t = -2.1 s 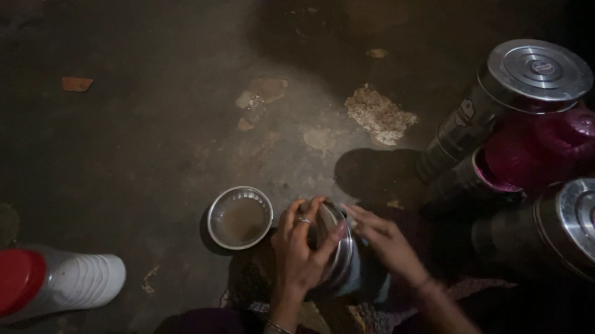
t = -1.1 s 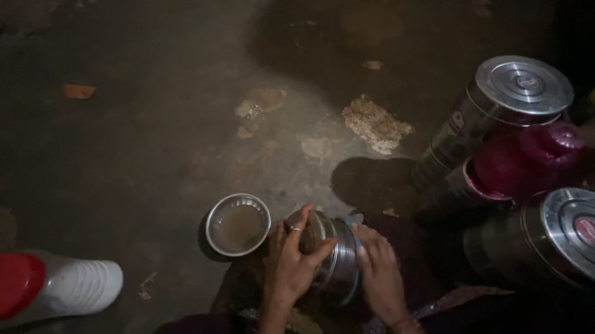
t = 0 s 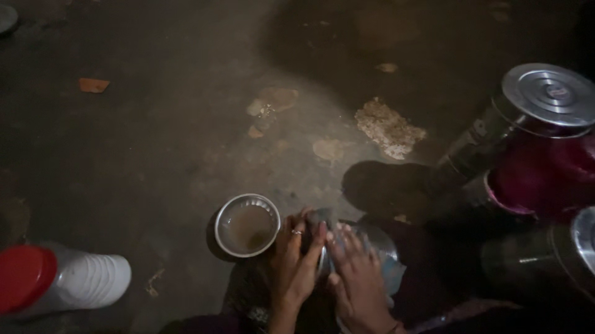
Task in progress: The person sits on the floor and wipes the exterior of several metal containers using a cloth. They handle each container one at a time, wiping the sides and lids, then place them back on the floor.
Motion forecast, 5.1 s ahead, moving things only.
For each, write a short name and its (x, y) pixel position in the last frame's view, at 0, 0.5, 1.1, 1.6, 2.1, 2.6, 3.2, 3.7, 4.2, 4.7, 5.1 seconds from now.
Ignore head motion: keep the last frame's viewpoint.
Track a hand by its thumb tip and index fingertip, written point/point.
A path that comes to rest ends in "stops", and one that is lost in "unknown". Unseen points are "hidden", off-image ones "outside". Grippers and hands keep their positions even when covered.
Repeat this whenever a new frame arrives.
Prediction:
small steel canister with lid: (351, 256) (340, 258) (337, 268) (357, 275) (350, 268) (355, 267) (348, 266) (365, 258) (359, 267) (349, 240) (344, 241)
blue-grey cloth: (372, 260) (376, 273) (381, 272) (401, 304) (408, 274) (403, 323) (391, 316) (376, 224) (379, 229) (355, 252) (390, 233)
left hand: (326, 228)/(307, 206) (344, 258)/(317, 210) (349, 254)/(312, 216) (359, 276)/(327, 217) (318, 268)/(297, 218) (322, 284)/(294, 210) (373, 301)/(339, 219) (377, 312)/(331, 210) (372, 318)/(330, 230) (350, 277)/(327, 222) (362, 275)/(325, 216)
right hand: (332, 273)/(333, 235) (341, 209)/(338, 222) (345, 294)/(351, 258) (377, 232)/(351, 248) (427, 271)/(403, 233) (411, 249)/(385, 241) (410, 267)/(390, 253) (363, 254)/(371, 216) (375, 241)/(380, 215) (331, 289)/(326, 262) (324, 217)/(331, 204)

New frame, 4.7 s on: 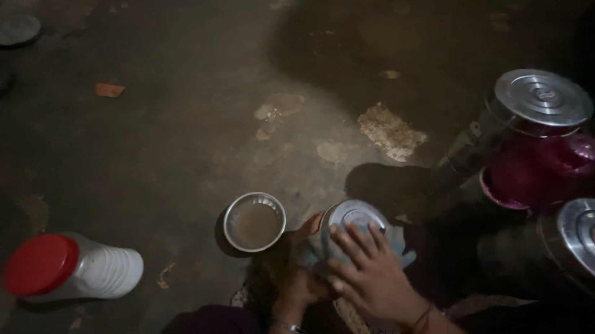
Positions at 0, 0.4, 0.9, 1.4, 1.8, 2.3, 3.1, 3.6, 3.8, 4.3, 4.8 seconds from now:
blue-grey cloth: (357, 247) (391, 230) (381, 240) (370, 222) (367, 235) (362, 246) (394, 264) (379, 236) (382, 225) (387, 266) (386, 246)
left hand: (352, 272)/(330, 219) (363, 270)/(328, 213) (362, 270)/(333, 206) (371, 275)/(332, 206) (369, 273)/(326, 201) (355, 259)/(323, 198) (373, 273)/(328, 200) (351, 250)/(333, 210) (362, 267)/(335, 208) (366, 273)/(331, 198) (366, 281)/(333, 203)
right hand: (334, 282)/(329, 256) (327, 214)/(333, 202) (376, 222)/(374, 199) (354, 218)/(350, 189) (343, 207)/(341, 189) (362, 289)/(345, 254) (391, 195)/(378, 194) (323, 256)/(326, 216) (317, 224)/(322, 208) (398, 218)/(390, 217) (355, 179)/(355, 183)

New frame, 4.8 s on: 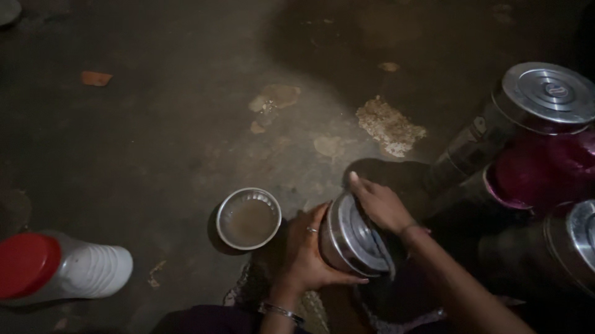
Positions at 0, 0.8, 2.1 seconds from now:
small steel canister with lid: (353, 237) (339, 221) (360, 231)
blue-grey cloth: (383, 243) (366, 231) (394, 238)
left hand: (363, 280)/(330, 200) (339, 260)/(314, 200) (368, 281)/(327, 209)
right hand: (352, 175)/(352, 179) (332, 286)/(320, 258) (395, 212)/(390, 205)

